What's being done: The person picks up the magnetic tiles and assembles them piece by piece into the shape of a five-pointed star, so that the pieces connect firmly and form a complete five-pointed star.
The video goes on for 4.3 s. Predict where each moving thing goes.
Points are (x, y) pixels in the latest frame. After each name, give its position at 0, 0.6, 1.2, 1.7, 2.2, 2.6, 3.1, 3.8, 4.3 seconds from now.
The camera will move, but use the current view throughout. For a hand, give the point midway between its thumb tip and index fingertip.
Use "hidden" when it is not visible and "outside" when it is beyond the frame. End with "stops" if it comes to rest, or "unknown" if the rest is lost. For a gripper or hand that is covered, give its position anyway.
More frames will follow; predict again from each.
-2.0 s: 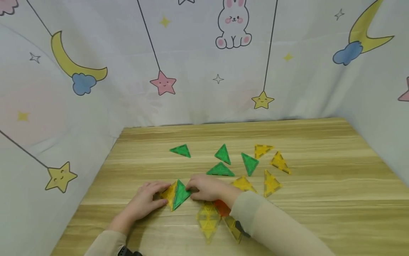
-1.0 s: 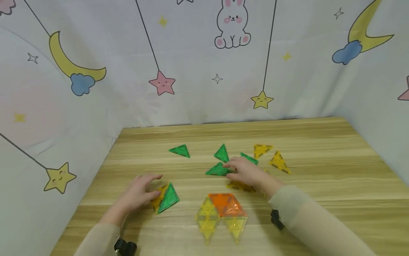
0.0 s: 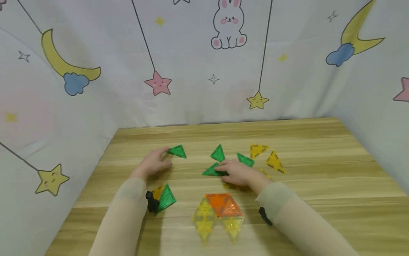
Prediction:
green triangle tile: (178, 151) (178, 153) (174, 161) (176, 167) (178, 170) (182, 173) (183, 174) (173, 171) (174, 168)
green triangle tile: (213, 171) (212, 171) (212, 173) (202, 173) (202, 173) (197, 173) (192, 173) (183, 170) (184, 168)
left hand: (169, 154) (170, 163) (169, 164) (171, 166) (174, 169) (179, 172) (179, 173) (170, 170) (174, 163)
right hand: (214, 172) (213, 171) (212, 171) (204, 173) (201, 171) (195, 172) (197, 170) (215, 165) (224, 160)

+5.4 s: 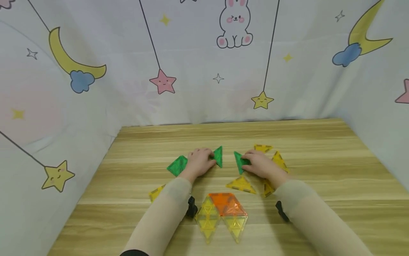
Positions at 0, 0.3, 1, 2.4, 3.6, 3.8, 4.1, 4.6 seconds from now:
green triangle tile: (218, 156) (212, 158) (211, 161) (209, 156) (204, 158) stops
green triangle tile: (240, 162) (235, 162) (227, 162) (217, 157) stops
yellow triangle tile: (242, 185) (242, 185) (242, 185) (242, 185) (236, 175) stops
yellow triangle tile: (268, 188) (268, 188) (268, 188) (268, 188) (266, 187) (264, 186) (258, 185) (254, 183)
left hand: (212, 158) (206, 161) (206, 160) (213, 161) (227, 174) stops
right hand: (237, 162) (232, 161) (224, 162) (250, 165) (256, 181) (255, 180) (250, 180) (245, 178)

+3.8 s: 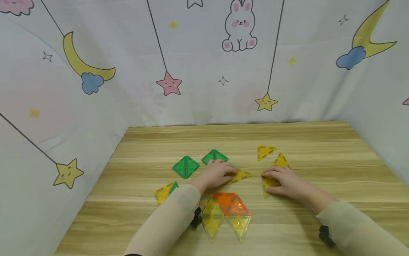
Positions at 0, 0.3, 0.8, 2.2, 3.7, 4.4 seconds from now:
yellow triangle tile: (268, 184) (263, 184) (258, 182) (253, 178) stops
yellow triangle tile: (265, 151) (265, 151) (265, 151) (264, 150) (253, 157) (251, 157)
left hand: (231, 174) (232, 175) (233, 174) (236, 177) (247, 159) (246, 161)
right hand: (259, 181) (254, 180) (249, 178) (255, 159) (267, 159) (271, 158)

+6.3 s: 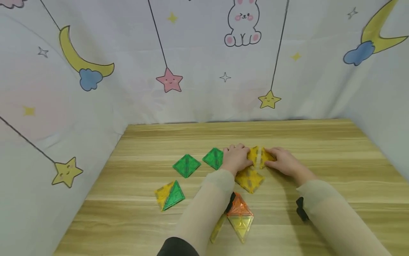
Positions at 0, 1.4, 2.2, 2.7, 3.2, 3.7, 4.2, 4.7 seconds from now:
left hand: (248, 156) (243, 154) (215, 156) (202, 159) (193, 166) (193, 176) (200, 193) (202, 203)
right hand: (261, 155) (260, 155) (261, 157) (264, 159) (263, 166) (256, 178) (248, 194) (246, 205)

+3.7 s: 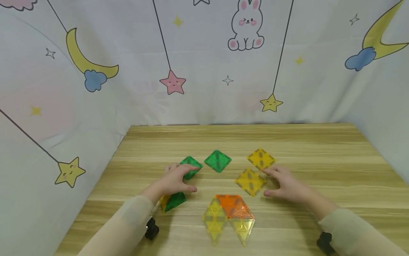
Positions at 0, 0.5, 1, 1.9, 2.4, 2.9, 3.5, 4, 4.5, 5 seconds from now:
left hand: (195, 177) (202, 195) (203, 205) stops
right hand: (258, 181) (249, 197) (247, 208) (242, 210) (241, 210) (240, 209) (240, 207) (239, 204) (235, 195) (225, 193)

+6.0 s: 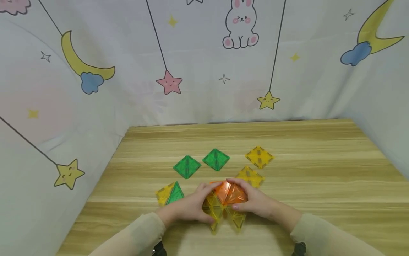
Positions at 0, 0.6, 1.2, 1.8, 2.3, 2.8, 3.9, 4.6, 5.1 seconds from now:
left hand: (215, 199) (216, 192) (216, 195) (208, 192) (211, 192) (216, 187) (214, 190) (216, 193) (216, 194)

